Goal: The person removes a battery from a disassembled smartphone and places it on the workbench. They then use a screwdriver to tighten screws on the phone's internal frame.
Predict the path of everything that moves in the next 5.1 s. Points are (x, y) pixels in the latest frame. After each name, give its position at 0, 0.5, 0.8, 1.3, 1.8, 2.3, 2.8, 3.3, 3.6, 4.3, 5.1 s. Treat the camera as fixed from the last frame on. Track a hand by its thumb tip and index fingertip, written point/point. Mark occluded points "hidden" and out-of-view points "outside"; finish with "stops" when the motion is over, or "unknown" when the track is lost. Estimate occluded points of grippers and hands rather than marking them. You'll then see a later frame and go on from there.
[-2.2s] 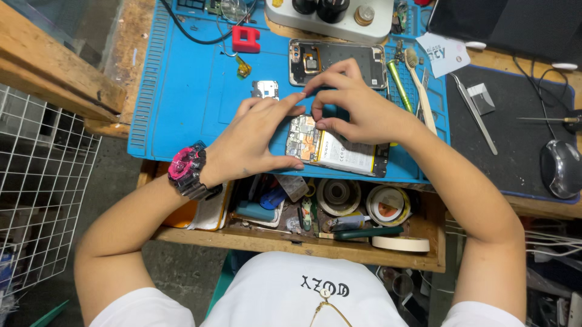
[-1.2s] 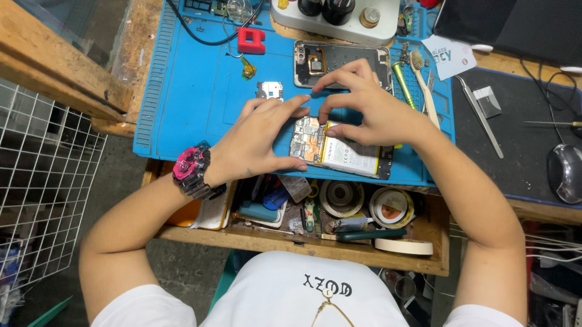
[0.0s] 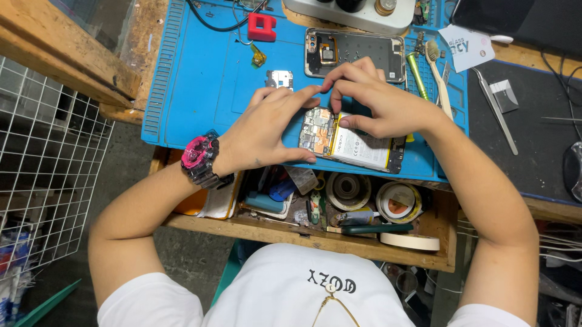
left hand: (312, 162)/(318, 87) (312, 161)/(319, 94) (312, 160)/(319, 102) (313, 161)/(317, 108) (313, 160)/(316, 107) (318, 162)/(320, 112) (326, 109)/(333, 103) (328, 109)/(327, 106) (323, 116)/(324, 111) (358, 109)/(353, 107) (332, 119)/(331, 112)
right hand: (343, 129)/(342, 114) (372, 94)/(371, 79) (370, 136)/(371, 113) (366, 141)/(369, 116) (372, 127)/(369, 116) (368, 135)/(367, 112) (375, 138)/(371, 115) (373, 138)/(369, 117) (371, 137)/(367, 118) (373, 135)/(373, 114) (373, 137)/(370, 120)

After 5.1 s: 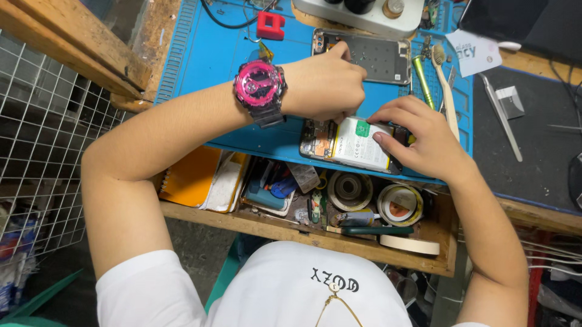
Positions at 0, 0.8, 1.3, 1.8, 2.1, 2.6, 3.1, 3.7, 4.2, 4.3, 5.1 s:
left hand: (335, 120)/(335, 113) (335, 109)/(330, 103) (327, 123)/(330, 114) (319, 133)/(330, 118) (328, 126)/(334, 115) (338, 124)/(340, 117) (328, 121)/(327, 114) (333, 121)/(337, 112) (341, 118)/(339, 108) (334, 119)/(335, 111) (341, 119)/(345, 112)
right hand: (375, 138)/(373, 122) (376, 137)/(374, 121) (377, 140)/(375, 125) (372, 165)/(372, 124) (369, 179)/(368, 119) (372, 181)/(369, 121) (369, 179)/(367, 119) (371, 179)/(369, 118) (369, 179)/(367, 117) (367, 178)/(366, 117) (364, 176)/(366, 118)

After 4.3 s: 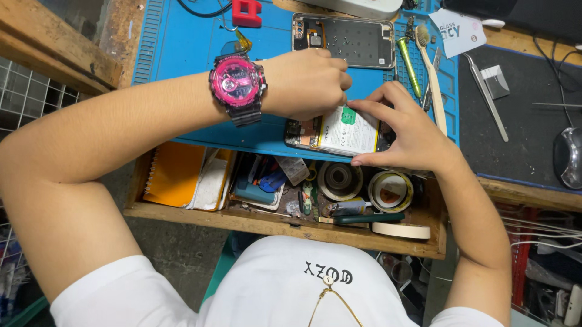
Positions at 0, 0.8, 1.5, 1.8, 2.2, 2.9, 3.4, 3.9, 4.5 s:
left hand: (318, 109)/(319, 101) (326, 109)/(329, 101) (316, 118)/(326, 107) (326, 117)/(327, 109) (330, 112)/(329, 103) (331, 107)/(337, 96) stops
right hand: (355, 168)/(350, 106) (351, 166)/(351, 107) (351, 168)/(348, 106) (351, 166)/(353, 109) (351, 166)/(353, 110) (354, 167)/(350, 106) (358, 114)/(356, 101) (357, 107)/(360, 100) (353, 107)/(357, 102)

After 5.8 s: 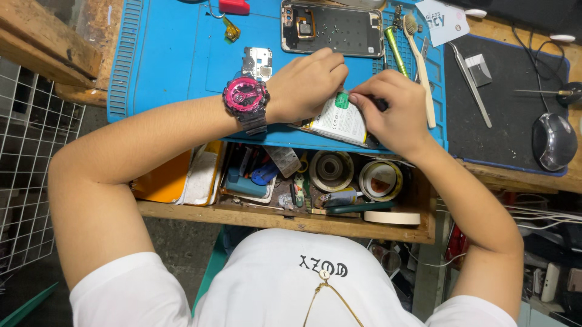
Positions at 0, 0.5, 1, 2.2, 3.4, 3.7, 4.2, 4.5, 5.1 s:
opened smartphone frame: (333, 118) (332, 118) (333, 117) (333, 123) (345, 81) (345, 85) (352, 77) (352, 76) (361, 78)
white phone battery with green pull tab: (342, 119) (342, 119) (342, 118) (343, 125) (350, 72) (350, 76) (358, 67) (358, 66) (367, 68)
left hand: (331, 93)/(335, 82) (331, 93)/(336, 82) (337, 92)/(335, 83) (348, 107)/(342, 93) (348, 62)/(358, 83) (351, 67)/(353, 89) (349, 67)/(360, 81) (351, 65)/(360, 83) (360, 77)/(366, 87)
right hand: (353, 97)/(355, 93) (355, 92)/(360, 90) (362, 101)/(363, 96) (365, 99)/(367, 95) (346, 85)/(355, 66) (351, 83)/(356, 69) (352, 80)/(363, 66) (352, 80)/(362, 68) (358, 73)/(371, 70)

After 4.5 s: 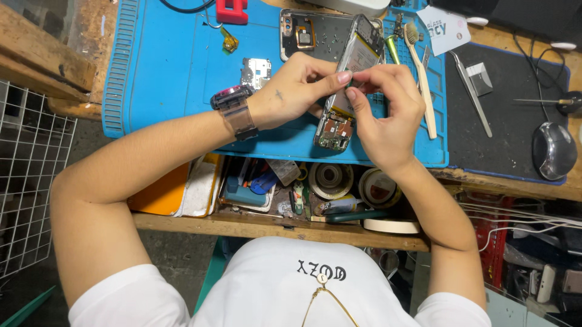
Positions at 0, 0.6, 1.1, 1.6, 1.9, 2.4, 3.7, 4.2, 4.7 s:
opened smartphone frame: (349, 84) (358, 88) (367, 93) (353, 132) (335, 147) (331, 170) (322, 169) (323, 159) (309, 128)
white phone battery with green pull tab: (356, 74) (362, 78) (375, 77) (355, 123) (340, 136) (337, 151) (334, 153) (357, 150) (368, 128)
left hand: (348, 75)/(358, 91) (357, 87)/(364, 96) (367, 99)/(366, 102) (354, 140)/(362, 108) (347, 160)/(336, 67) (342, 182)/(350, 97) (331, 175)/(339, 106) (339, 169)/(345, 84) (321, 127)/(324, 53)
right hand: (350, 89)/(359, 77) (356, 83)/(369, 80) (366, 93)/(375, 94) (364, 135)/(369, 139) (354, 150)/(353, 157) (349, 182)/(343, 186) (358, 153)/(368, 185) (391, 150)/(395, 179) (409, 121)/(376, 108)

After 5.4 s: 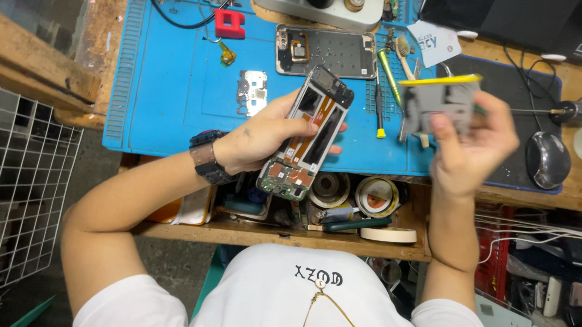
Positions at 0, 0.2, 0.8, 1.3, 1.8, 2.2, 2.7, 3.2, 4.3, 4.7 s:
opened smartphone frame: (306, 134) (303, 140) (321, 163) (331, 124) (319, 134) (315, 131) (321, 137) (325, 137) (318, 137) (320, 140)
white phone battery with green pull tab: (439, 105) (483, 125) (465, 151) stops
black screwdriver with yellow cap: (379, 104) (379, 104) (379, 104) (379, 104) (379, 104) (379, 104) (379, 104) (379, 104) (379, 104) (415, 89)
left hand: (318, 126)/(339, 95) (312, 135)/(331, 113) (345, 167)/(365, 137) (359, 124)/(381, 98) (334, 133)/(358, 102) (339, 111)/(356, 99) (342, 114)/(357, 91) (353, 145)/(366, 116) (325, 167)/(344, 110) (340, 152)/(349, 114)
right hand: (435, 116)/(459, 100) (498, 139)/(497, 131) (536, 155)/(533, 164) (573, 119)/outside (555, 113)/(567, 144) (487, 93)/(508, 119) (505, 103)/(523, 138) (446, 101)/(467, 124) (404, 115)/(388, 99) (421, 90)/(408, 75)

